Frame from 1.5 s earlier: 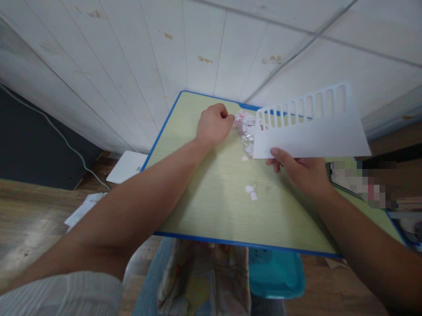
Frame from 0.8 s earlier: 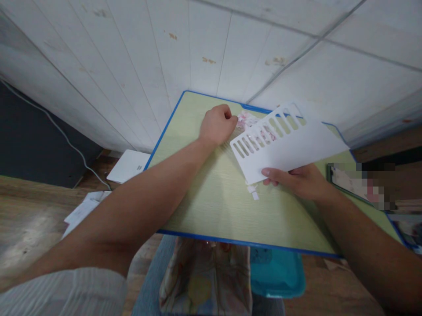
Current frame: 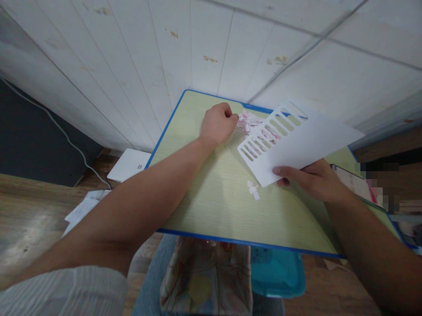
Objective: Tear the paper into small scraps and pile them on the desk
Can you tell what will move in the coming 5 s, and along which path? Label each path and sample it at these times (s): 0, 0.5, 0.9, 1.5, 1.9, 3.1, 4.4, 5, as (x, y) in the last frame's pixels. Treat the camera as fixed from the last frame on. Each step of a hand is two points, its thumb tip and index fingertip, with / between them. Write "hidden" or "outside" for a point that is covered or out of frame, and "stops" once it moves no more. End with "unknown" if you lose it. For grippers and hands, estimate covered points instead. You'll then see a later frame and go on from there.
white slotted plastic panel: (294, 142) (299, 137) (305, 136) (296, 136) (299, 135) (298, 136) (294, 140) (303, 133)
right hand: (267, 172)/(284, 181) (269, 166)/(283, 176) (273, 163)/(288, 170) (260, 163)/(272, 175) (261, 160)/(273, 174) (265, 162)/(278, 170) (263, 167)/(278, 178) (265, 159)/(279, 173)

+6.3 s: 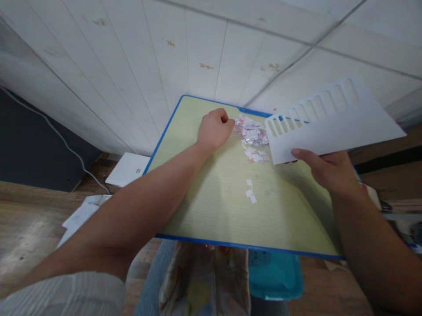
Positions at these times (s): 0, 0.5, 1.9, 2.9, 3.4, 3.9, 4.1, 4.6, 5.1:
white slotted plastic panel: (331, 125) (340, 120) (293, 135) (287, 144) (297, 136) (301, 134) (300, 132) (290, 135) (296, 140)
right hand: (287, 150)/(296, 158) (291, 136)/(293, 147) (270, 152)/(274, 157) (268, 164)/(273, 168) (261, 152)/(274, 172) (270, 154)/(283, 168) (265, 148)/(276, 166) (257, 152)/(264, 168) (266, 161)/(283, 176)

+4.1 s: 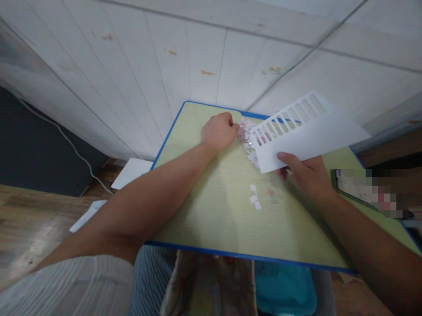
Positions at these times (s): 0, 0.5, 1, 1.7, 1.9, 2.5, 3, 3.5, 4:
white slotted plastic panel: (306, 134) (295, 137) (302, 143) (298, 138) (288, 138) (291, 137) (293, 137) (307, 136) (308, 135)
right hand: (269, 152)/(281, 171) (261, 156)/(268, 172) (271, 165)/(290, 180) (269, 155)/(274, 172) (264, 155)/(275, 179) (265, 154)/(278, 179) (268, 156)/(281, 180) (278, 157)/(290, 178) (279, 157)/(289, 177)

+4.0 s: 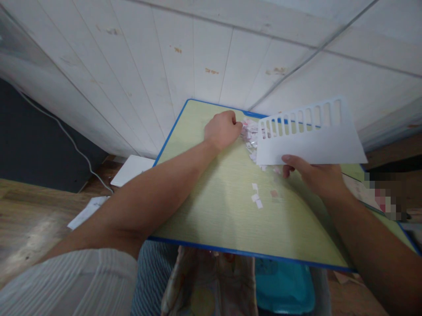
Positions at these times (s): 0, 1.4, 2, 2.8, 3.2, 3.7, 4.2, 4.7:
white slotted plastic panel: (310, 135) (328, 135) (323, 138) (315, 141) (322, 136) (303, 141) (300, 142) (312, 138)
right hand: (280, 157)/(290, 177) (301, 158)/(310, 156) unknown

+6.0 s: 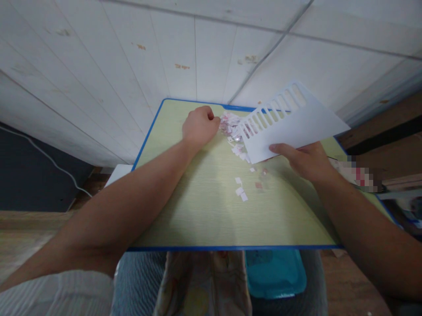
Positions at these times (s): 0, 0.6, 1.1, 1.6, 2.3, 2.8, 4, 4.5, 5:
white slotted plastic panel: (291, 124) (290, 122) (285, 128) (298, 119) (299, 119) (282, 128) (285, 131) (295, 140) (312, 197)
left hand: (213, 122)/(214, 123) (244, 165)/(254, 171) (239, 168)/(245, 175) (232, 162)/(242, 167) (235, 163)/(240, 163) (230, 166)/(240, 169) (225, 163)/(230, 169) (223, 136)/(223, 137) (215, 128)/(217, 127)
right hand: (267, 147)/(275, 143) (269, 145)/(274, 141) (271, 148)/(275, 140) (274, 141)/(281, 135) (275, 141)/(282, 134) (260, 150)/(264, 144) (269, 152)/(275, 144) (283, 156)/(287, 143) (297, 197)/(292, 192)

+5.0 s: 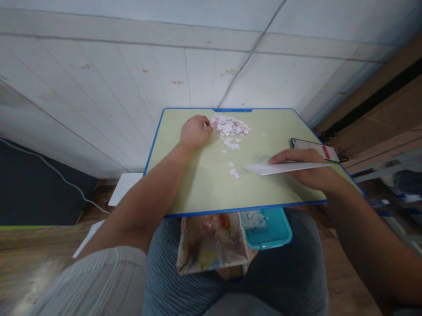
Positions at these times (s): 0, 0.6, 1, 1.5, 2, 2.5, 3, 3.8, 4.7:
white slotted plastic panel: (285, 168) (306, 219) (308, 215) (305, 191) (326, 109) (262, 115) (288, 106) (311, 104) (269, 121)
left hand: (208, 127)/(210, 127) (208, 126)/(207, 126) (207, 126)/(207, 125) (206, 126)/(208, 126) (204, 124)/(204, 125) (198, 122)/(200, 115) (198, 122)/(199, 119) stops
right hand: (274, 169)/(272, 167) (291, 215)/(286, 207) (293, 217)/(288, 211) (292, 200)/(289, 190) (291, 138)/(295, 131) (256, 128)/(258, 125) (254, 114)/(251, 135) (268, 111)/(260, 138) (249, 139)/(248, 151)

